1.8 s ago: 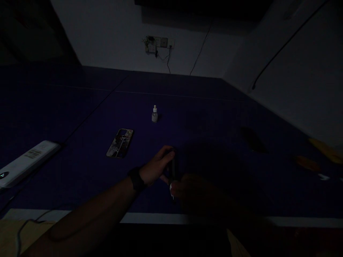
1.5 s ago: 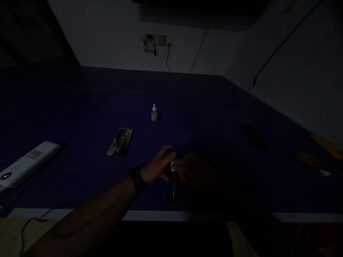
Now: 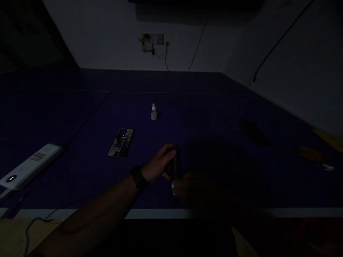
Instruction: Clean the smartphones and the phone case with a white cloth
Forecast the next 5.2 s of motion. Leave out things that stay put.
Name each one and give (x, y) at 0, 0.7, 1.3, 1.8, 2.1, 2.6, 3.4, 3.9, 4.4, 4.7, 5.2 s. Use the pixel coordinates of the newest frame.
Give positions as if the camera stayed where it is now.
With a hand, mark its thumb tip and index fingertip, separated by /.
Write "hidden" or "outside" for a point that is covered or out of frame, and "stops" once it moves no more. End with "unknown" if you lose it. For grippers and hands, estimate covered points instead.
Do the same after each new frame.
blue-gray smartphone: (175, 171) (175, 172) (175, 172) (171, 173) (168, 161) (178, 152) (174, 172) (177, 173) (175, 169) (173, 170) (173, 177)
white cloth: (174, 188) (175, 195) (176, 201) (176, 200) (189, 185) (201, 151) (182, 164) (182, 156) (181, 166) (181, 171) (177, 174)
left hand: (177, 151)/(178, 152) (177, 150)/(177, 151) (176, 150)/(177, 151) (173, 148)/(176, 149) (157, 139)/(165, 140) (163, 161)/(172, 142) (184, 200)/(182, 160) (186, 203)/(183, 163) (183, 192)/(181, 159) (182, 192)/(179, 158) (184, 201)/(182, 162)

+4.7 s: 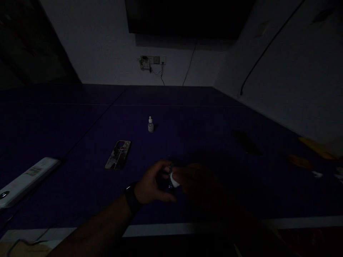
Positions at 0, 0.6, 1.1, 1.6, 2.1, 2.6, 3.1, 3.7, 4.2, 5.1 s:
blue-gray smartphone: (168, 181) (168, 188) (169, 183) (167, 175) (163, 176) (159, 179) (160, 180) (161, 182) (159, 179) (156, 168)
white cloth: (174, 181) (170, 184) (168, 193) (186, 160) (173, 152) (162, 161) (164, 159) (167, 155) (161, 161) (166, 181)
left hand: (176, 203)/(174, 168) (178, 212)/(177, 172) (178, 214)/(176, 172) (153, 156)/(174, 156) (154, 151)/(162, 148) (153, 151)/(162, 155) (153, 152)/(163, 158) (154, 152)/(165, 158) (149, 149)/(160, 155) (144, 147)/(157, 151)
right hand: (183, 185)/(171, 180) (182, 195)/(168, 189) (178, 196)/(166, 190) (188, 159)/(179, 155) (172, 153)/(164, 149) (169, 164)/(158, 158) (169, 163)/(158, 157) (171, 159)/(161, 150) (167, 171)/(154, 163) (156, 184)/(157, 165)

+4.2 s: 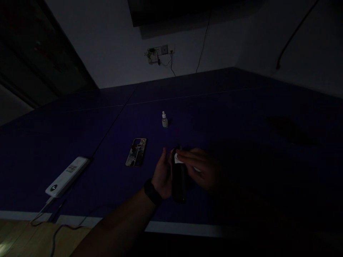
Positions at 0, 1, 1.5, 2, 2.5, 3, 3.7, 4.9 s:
blue-gray smartphone: (179, 177) (175, 166) (189, 176) (186, 172) (186, 173) (185, 183) (187, 189) (190, 180)
white cloth: (180, 159) (189, 182) (210, 177) (190, 192) (200, 199) (207, 195) hidden hidden
left hand: (166, 147)/(178, 152) (161, 145)/(174, 148) (199, 195)/(194, 158) (199, 189)/(192, 163) (199, 191)/(191, 164) (198, 197)/(189, 162) (191, 190)/(193, 165) (200, 200)/(197, 167)
right hand: (188, 169)/(173, 162) (177, 184)/(177, 164) (198, 191)/(190, 160) (190, 197)/(183, 190) (189, 206)/(185, 187) (183, 214)/(183, 162) unknown

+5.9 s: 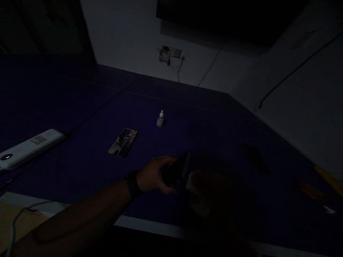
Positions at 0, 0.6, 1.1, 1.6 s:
blue-gray smartphone: (176, 172) (172, 165) (171, 167) (172, 172)
white cloth: (173, 185) (170, 160) (176, 160) (179, 151)
left hand: (180, 195)/(180, 168) (169, 163)/(183, 170) (161, 160)/(181, 173) (163, 158)/(184, 178)

